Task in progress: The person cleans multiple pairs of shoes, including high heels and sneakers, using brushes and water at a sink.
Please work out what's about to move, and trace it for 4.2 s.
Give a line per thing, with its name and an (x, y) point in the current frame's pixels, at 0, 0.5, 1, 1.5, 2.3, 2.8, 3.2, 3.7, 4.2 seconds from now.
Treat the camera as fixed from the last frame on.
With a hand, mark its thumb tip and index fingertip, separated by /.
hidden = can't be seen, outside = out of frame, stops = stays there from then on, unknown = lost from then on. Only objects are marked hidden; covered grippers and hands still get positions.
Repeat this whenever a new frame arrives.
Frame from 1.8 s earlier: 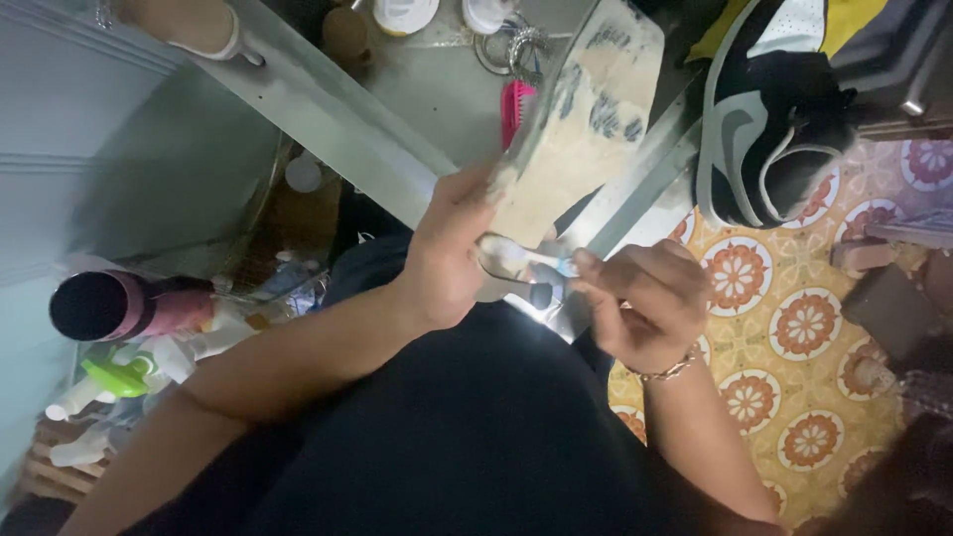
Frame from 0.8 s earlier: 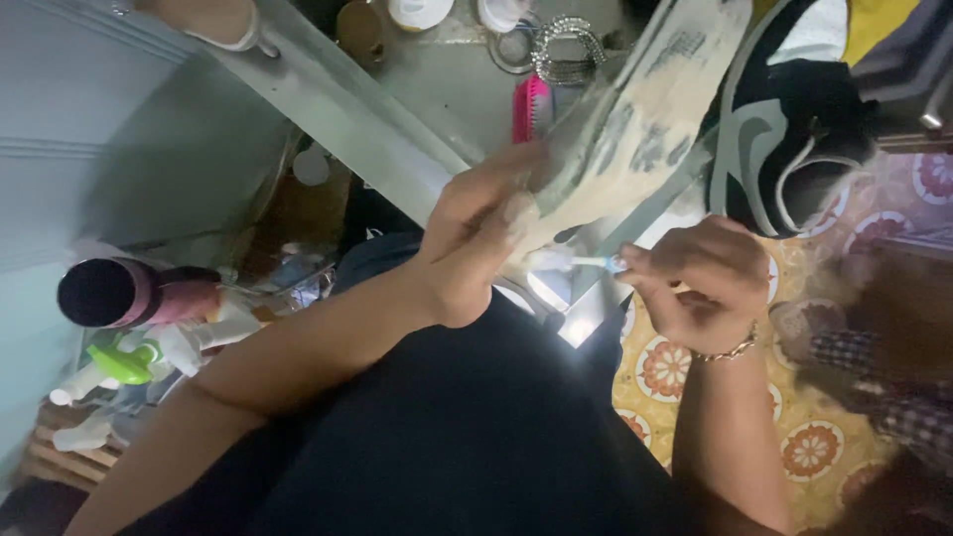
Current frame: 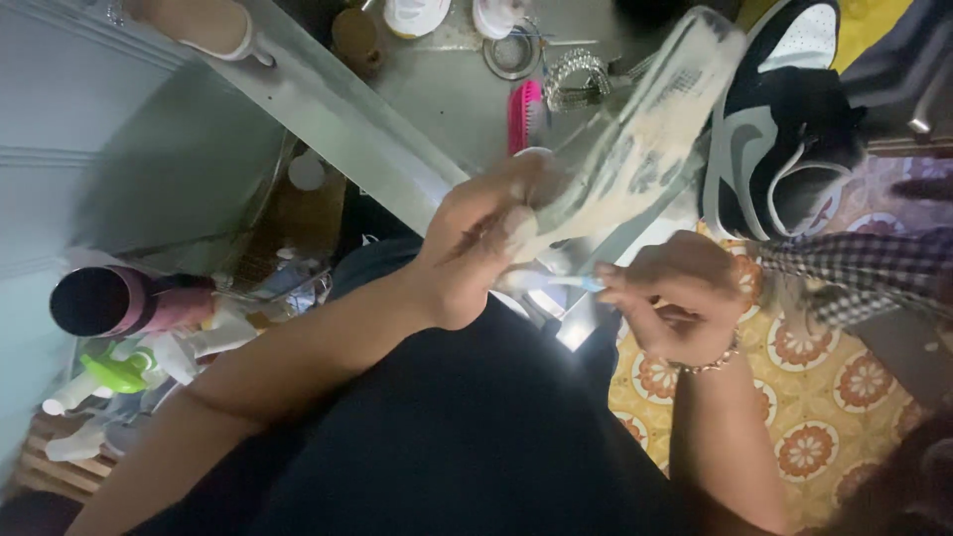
beige high-heeled sandal with rhinestone bow: (614, 171) (558, 158) (560, 167) (563, 164) (564, 169) (568, 188) (567, 178) (572, 159) (575, 163)
white and blue toothbrush: (581, 281) (617, 233) (578, 259) (592, 247) (624, 202) (591, 236) (618, 219) (583, 266) (610, 227)
left hand: (516, 221)/(557, 215) (489, 179)/(541, 172) (492, 190)/(544, 179) (497, 179)/(550, 182) (506, 176)/(547, 179) (473, 158)/(549, 187) (469, 160)/(540, 180) (499, 166)/(546, 195) (515, 174)/(561, 177)
right hand: (603, 287)/(603, 278) (625, 253)/(650, 277) (625, 270)/(636, 288) (639, 244)/(654, 268) (628, 239)/(637, 259) (621, 249)/(634, 265) (625, 248)/(655, 275) (599, 271)/(605, 272) (633, 238)/(648, 270)

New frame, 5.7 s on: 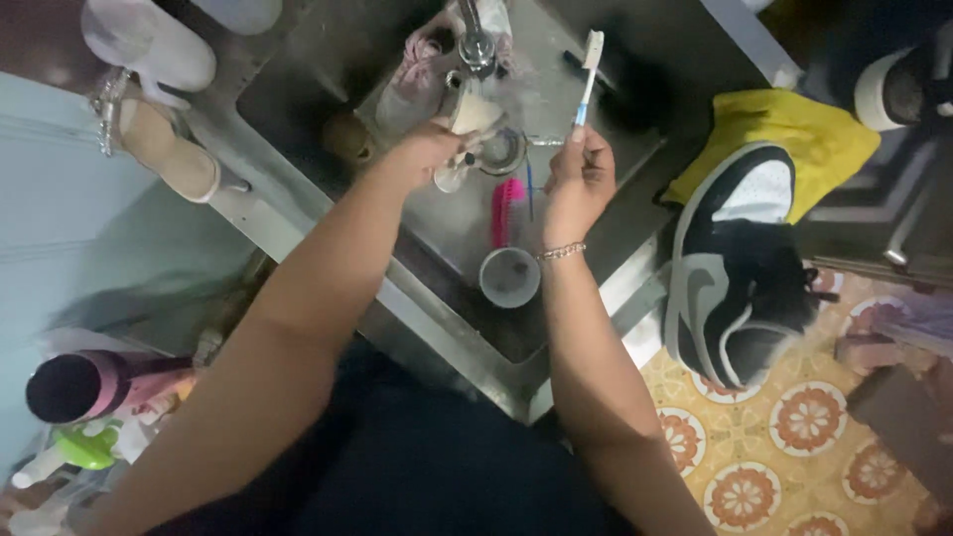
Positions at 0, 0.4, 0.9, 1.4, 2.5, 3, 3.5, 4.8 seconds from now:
beige high-heeled sandal with rhinestone bow: (469, 119) (498, 70) (497, 49) (494, 45) (488, 47) (513, 80) outside outside
white and blue toothbrush: (585, 101) (617, 86) (615, 79) (620, 75) (633, 66) (643, 62) (670, 106) (688, 69)
left hand: (480, 135)/(482, 134) (499, 106)/(499, 101) (476, 75)/(479, 77) (483, 102)/(493, 84) (493, 60)/(502, 56) (515, 91)/(517, 92) outside (698, 40)/outside
right hand: (581, 132)/(575, 132) (608, 117)/(596, 115) (609, 114)/(597, 113) (613, 107)/(600, 110) (628, 98)/(613, 103) (633, 100)/(620, 98) (658, 139)/(676, 122) (669, 107)/(670, 97)

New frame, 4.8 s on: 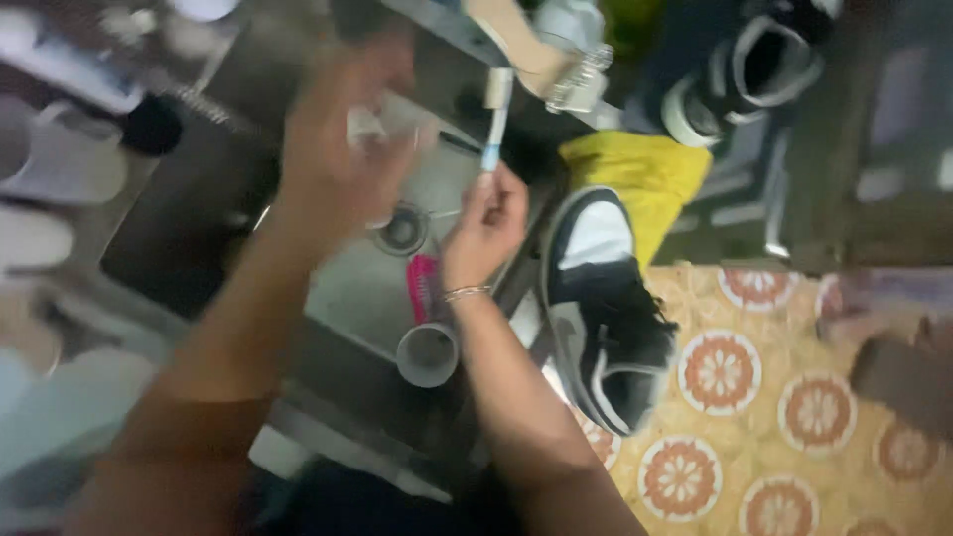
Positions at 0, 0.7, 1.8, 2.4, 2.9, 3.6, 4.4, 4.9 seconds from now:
beige high-heeled sandal with rhinestone bow: (22, 345) outside (250, 373) (318, 402) (315, 418) (320, 416) (335, 409) (337, 408)
white and blue toothbrush: (494, 137) (488, 131) (389, 235) (403, 364) (382, 404) (371, 397) (359, 412) (374, 440)
left hand: (437, 129)/(413, 73) (97, 378)/(30, 317) (167, 302)/(262, 296) (324, 315)/(389, 329) (326, 326)/(382, 349) (346, 332)/(387, 364) (362, 328)/(398, 359) (368, 327)/(400, 362)
right hand: (489, 173)/(491, 163) (488, 165)/(487, 163) (404, 256)/(416, 245) (405, 387)/(421, 388) (393, 415)/(406, 416) (381, 420)/(398, 423) (363, 439)/(375, 441) (387, 449)/(401, 448)

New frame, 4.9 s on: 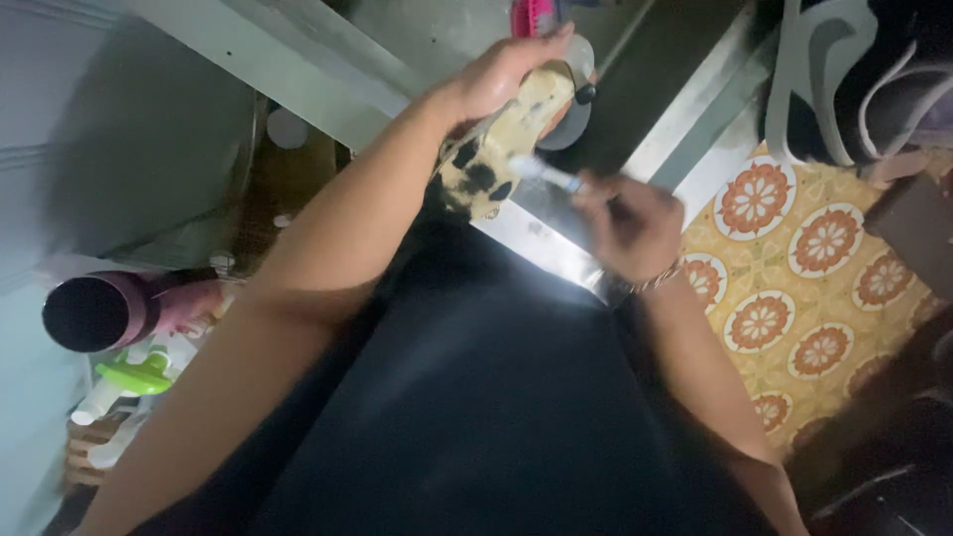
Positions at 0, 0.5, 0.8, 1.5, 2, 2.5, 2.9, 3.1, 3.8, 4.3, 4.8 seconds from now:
beige high-heeled sandal with rhinestone bow: (509, 141) (508, 133) (504, 130) (503, 130) (500, 125) (501, 120) (500, 123) (498, 119) (497, 114) (492, 113) (489, 107)
white and blue toothbrush: (558, 177) (523, 183) (521, 161) (521, 156) (507, 188) (510, 166) (474, 201) (503, 160) (476, 208) (533, 177) (495, 212)
left hand: (566, 26)/(584, 90) (555, 15)/(565, 81) (557, 19)/(572, 77) (560, 22)/(571, 85) (556, 18)/(572, 74) (561, 12)/(570, 68) (559, 6)/(572, 65) (559, 8)/(569, 71) (549, 4)/(568, 67) (537, 9)/(562, 66) outside/(565, 53)
right hand: (578, 186)/(593, 186) (550, 192)/(558, 183) (543, 183)/(550, 176) (544, 179)/(555, 179) (523, 195)/(537, 195) (526, 187)/(538, 193) (502, 199)/(514, 193) (515, 187)/(526, 184) (510, 203)/(524, 207) (527, 206)/(544, 210) (521, 216)/(531, 216)

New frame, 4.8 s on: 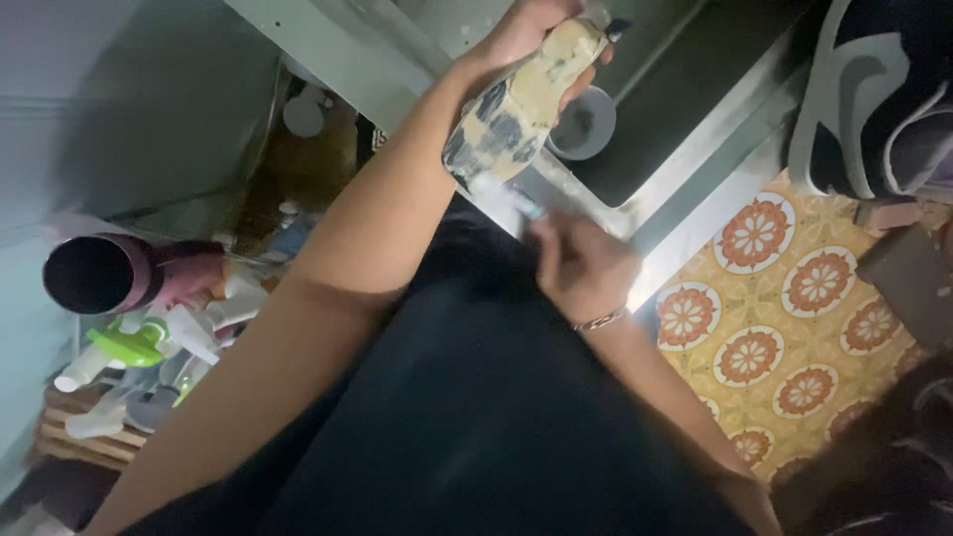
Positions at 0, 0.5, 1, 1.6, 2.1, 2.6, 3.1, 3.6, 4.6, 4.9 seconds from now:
beige high-heeled sandal with rhinestone bow: (524, 104) (522, 101) (520, 64) outside outside outside outside outside outside outside
white and blue toothbrush: (524, 205) (553, 180) (566, 166) outside outside outside outside outside outside outside
left hand: outside/(606, 59) outside/(606, 57) outside outside outside outside outside outside outside (631, 13)/outside
right hand: (549, 212)/(559, 213) (566, 201)/(573, 206) (589, 177)/(596, 179) outside outside outside outside outside outside outside

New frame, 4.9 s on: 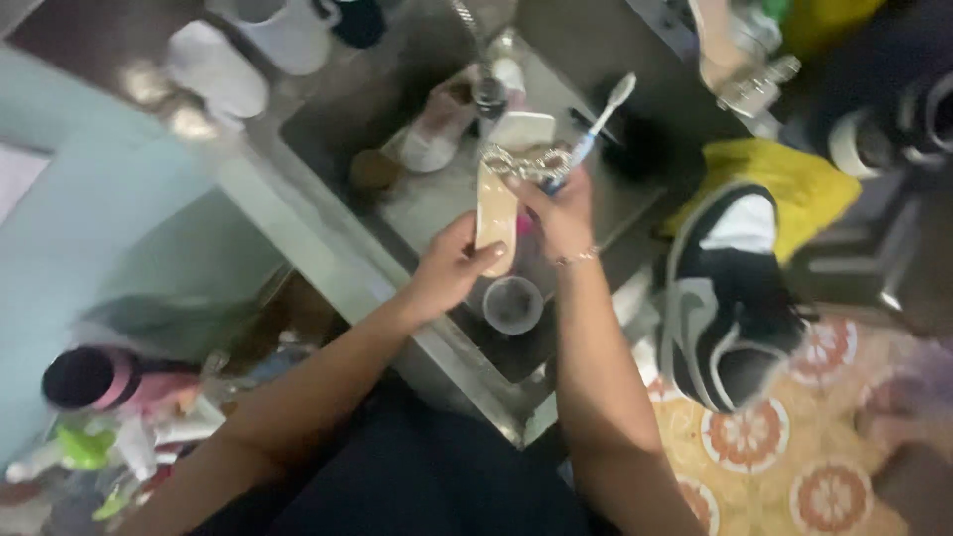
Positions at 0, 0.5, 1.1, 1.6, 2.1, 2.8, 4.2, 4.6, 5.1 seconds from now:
beige high-heeled sandal with rhinestone bow: (506, 191) (249, 206) (203, 134) (216, 161) stops
white and blue toothbrush: (593, 131) (585, 146) (582, 150) (514, 147) (509, 145) (499, 139) (606, 301) (574, 366) (541, 359)
black, grey and white Nike sneaker: (730, 298) (730, 298) (730, 298) (730, 298) (730, 298) (717, 293) (445, 328) (459, 342) (456, 345)
left hand: (502, 246)/(505, 222) (270, 234)/(300, 223) (204, 155)/(233, 152) (198, 188)/(181, 192) (605, 334)/(618, 317) (754, 423)/(719, 361) (375, 416)/(385, 406) (414, 409)/(399, 395) (408, 404)/(381, 411)
right hand: (514, 184)/(530, 158) (542, 159)/(545, 170) (540, 160)/(542, 171) (508, 167)/(497, 171) (501, 162)/(491, 161) (488, 155)/(479, 163) (601, 326)/(597, 304) (576, 391)/(583, 381) (543, 386)/(550, 382)

